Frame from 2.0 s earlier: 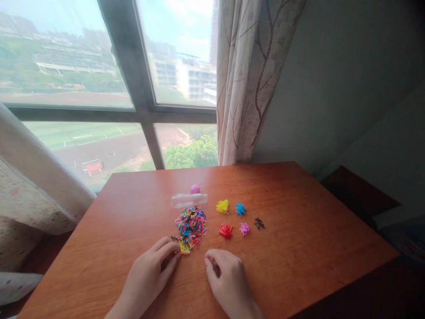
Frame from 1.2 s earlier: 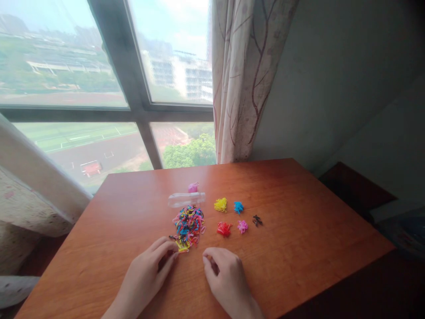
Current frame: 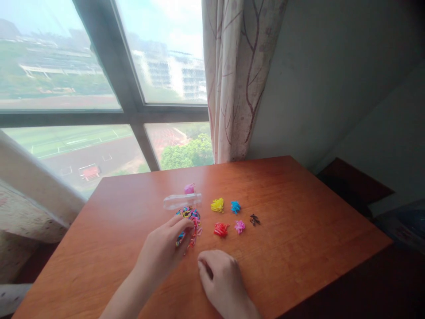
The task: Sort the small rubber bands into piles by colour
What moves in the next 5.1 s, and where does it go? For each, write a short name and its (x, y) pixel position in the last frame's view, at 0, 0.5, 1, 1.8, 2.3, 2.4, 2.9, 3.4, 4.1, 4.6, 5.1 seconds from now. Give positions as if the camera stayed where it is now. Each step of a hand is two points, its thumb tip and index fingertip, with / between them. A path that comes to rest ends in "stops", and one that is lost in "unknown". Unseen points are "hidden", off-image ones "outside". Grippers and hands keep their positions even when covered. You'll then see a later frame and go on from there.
pink rubber band: hidden (192, 249) (187, 246) (237, 230) hidden hidden hidden hidden hidden hidden hidden
yellow rubber band: hidden hidden hidden hidden hidden hidden (174, 255) (173, 256) (210, 210) (215, 204) hidden
left hand: (189, 232)/(192, 234) (169, 258)/(171, 260) (170, 259)/(174, 260) (171, 260)/(175, 260) (169, 259)/(174, 259) (167, 258)/(171, 258) (167, 258)/(171, 261) (169, 261)/(171, 262) (205, 212)/(206, 216) (212, 211)/(213, 213) (189, 226)/(189, 229)
right hand: (206, 264)/(200, 270) (203, 261)/(199, 266) (193, 249)/(188, 252) (238, 233)/(239, 234) (236, 236)/(234, 236) (226, 242)/(223, 244) (202, 262)/(197, 268) stops

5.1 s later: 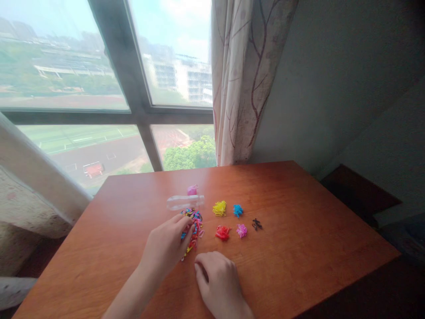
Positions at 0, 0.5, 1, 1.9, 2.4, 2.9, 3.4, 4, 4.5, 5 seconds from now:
yellow rubber band: hidden (182, 254) (185, 252) (217, 217) (223, 206) hidden hidden hidden hidden hidden
black rubber band: hidden hidden hidden hidden hidden (193, 252) (213, 249) (256, 225) hidden hidden
left hand: (191, 227)/(191, 230) (175, 247)/(176, 253) (175, 248)/(177, 252) (178, 253)/(182, 255) (177, 255)/(181, 257) (177, 260)/(187, 260) (181, 261)/(188, 262) (182, 260)/(189, 258) (176, 259)/(175, 263) (173, 261)/(174, 264)
right hand: (203, 266)/(198, 272) (192, 260)/(186, 264) (194, 258)/(186, 261) (222, 222)/(218, 225) (227, 208)/(225, 209) (200, 253)/(193, 249) (219, 251)/(214, 252) (261, 226)/(259, 225) (225, 248)/(218, 249) (206, 266)/(200, 272)

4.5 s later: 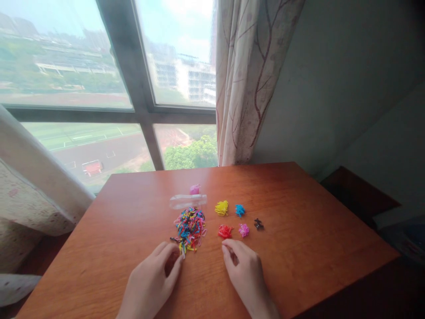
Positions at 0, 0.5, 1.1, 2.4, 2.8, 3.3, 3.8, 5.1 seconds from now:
yellow rubber band: (181, 249) (178, 250) (192, 245) hidden hidden hidden hidden hidden
pink rubber band: (183, 255) (183, 255) (183, 255) (183, 255) (183, 255) (171, 271) (244, 234) hidden
left hand: (179, 258)/(178, 261) (176, 259)/(177, 262) (186, 250)/(189, 254) (191, 225)/(191, 227) (169, 251)/(173, 250) (170, 252)/(174, 253) stops
right hand: (228, 247)/(221, 248) (209, 265)/(203, 270) (208, 266)/(203, 272) (208, 267)/(203, 272) (199, 271)/(194, 275) (183, 272)/(179, 276) (247, 235)/(246, 239) (212, 257)/(207, 261)

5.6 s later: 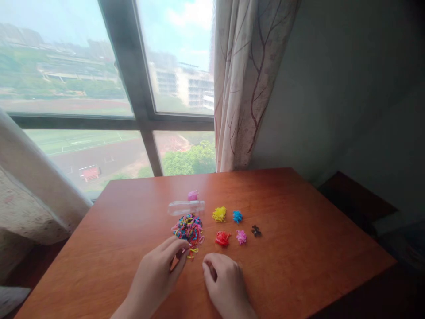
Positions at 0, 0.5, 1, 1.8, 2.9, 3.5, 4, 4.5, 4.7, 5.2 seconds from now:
yellow rubber band: (191, 250) (218, 210) hidden hidden hidden hidden hidden hidden hidden hidden
blue rubber band: hidden hidden hidden (180, 256) (185, 270) (187, 270) (242, 218) hidden hidden hidden
left hand: (187, 251)/(189, 253) (214, 210)/(215, 213) (197, 229)/(198, 232) (175, 255)/(179, 256) (175, 257)/(180, 257) (177, 259)/(181, 260) (178, 258)/(181, 260) (178, 259)/(181, 260) (178, 261)/(182, 262) (178, 265)/(181, 270)
right hand: (210, 266)/(204, 271) (212, 267)/(205, 270) (210, 267)/(205, 273) (189, 262)/(184, 265) (195, 272)/(189, 277) (198, 269)/(193, 275) (248, 215)/(246, 219) (242, 223)/(240, 226) (225, 245)/(221, 249) (206, 272)/(201, 276)

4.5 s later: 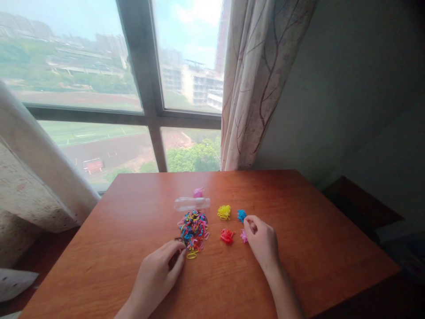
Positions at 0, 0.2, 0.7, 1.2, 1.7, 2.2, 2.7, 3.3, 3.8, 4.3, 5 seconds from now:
yellow rubber band: (192, 257) (192, 257) (192, 255) (214, 225) (223, 207) hidden hidden hidden hidden hidden hidden
left hand: (184, 252)/(186, 254) (183, 255)/(187, 256) (183, 259)/(186, 263) (206, 227)/(206, 232) (223, 209)/(222, 209) (192, 240)/(190, 249) (185, 251)/(185, 259) (187, 258)/(190, 251) (185, 258)/(190, 255) (182, 257)/(189, 254) (185, 256)/(190, 244)
right hand: (247, 221)/(244, 225) (229, 242)/(225, 246) (211, 267)/(205, 271) (211, 269)/(206, 275) (212, 272)/(206, 275) (210, 266)/(205, 270) (206, 254)/(200, 257) (202, 261)/(197, 263) (200, 264)/(194, 265) (203, 263)/(199, 265) (202, 261)/(199, 264)

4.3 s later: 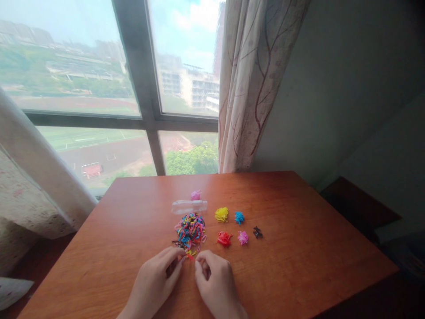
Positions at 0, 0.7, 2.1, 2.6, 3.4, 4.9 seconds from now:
red rubber band: (193, 258) (197, 258) (222, 249) (227, 243) hidden hidden
red rubber band: hidden hidden (186, 257) (190, 256) (222, 235) hidden
left hand: (180, 260)/(186, 258) (182, 259)/(188, 247) (183, 258)/(187, 259) (187, 261)/(190, 261) (218, 241)/(219, 233) (173, 264)/(179, 267)
right hand: (201, 266)/(196, 268) (200, 264)/(196, 267) (222, 257)/(220, 263) (230, 250)/(225, 249) (220, 272)/(213, 274) (197, 260)/(191, 267)

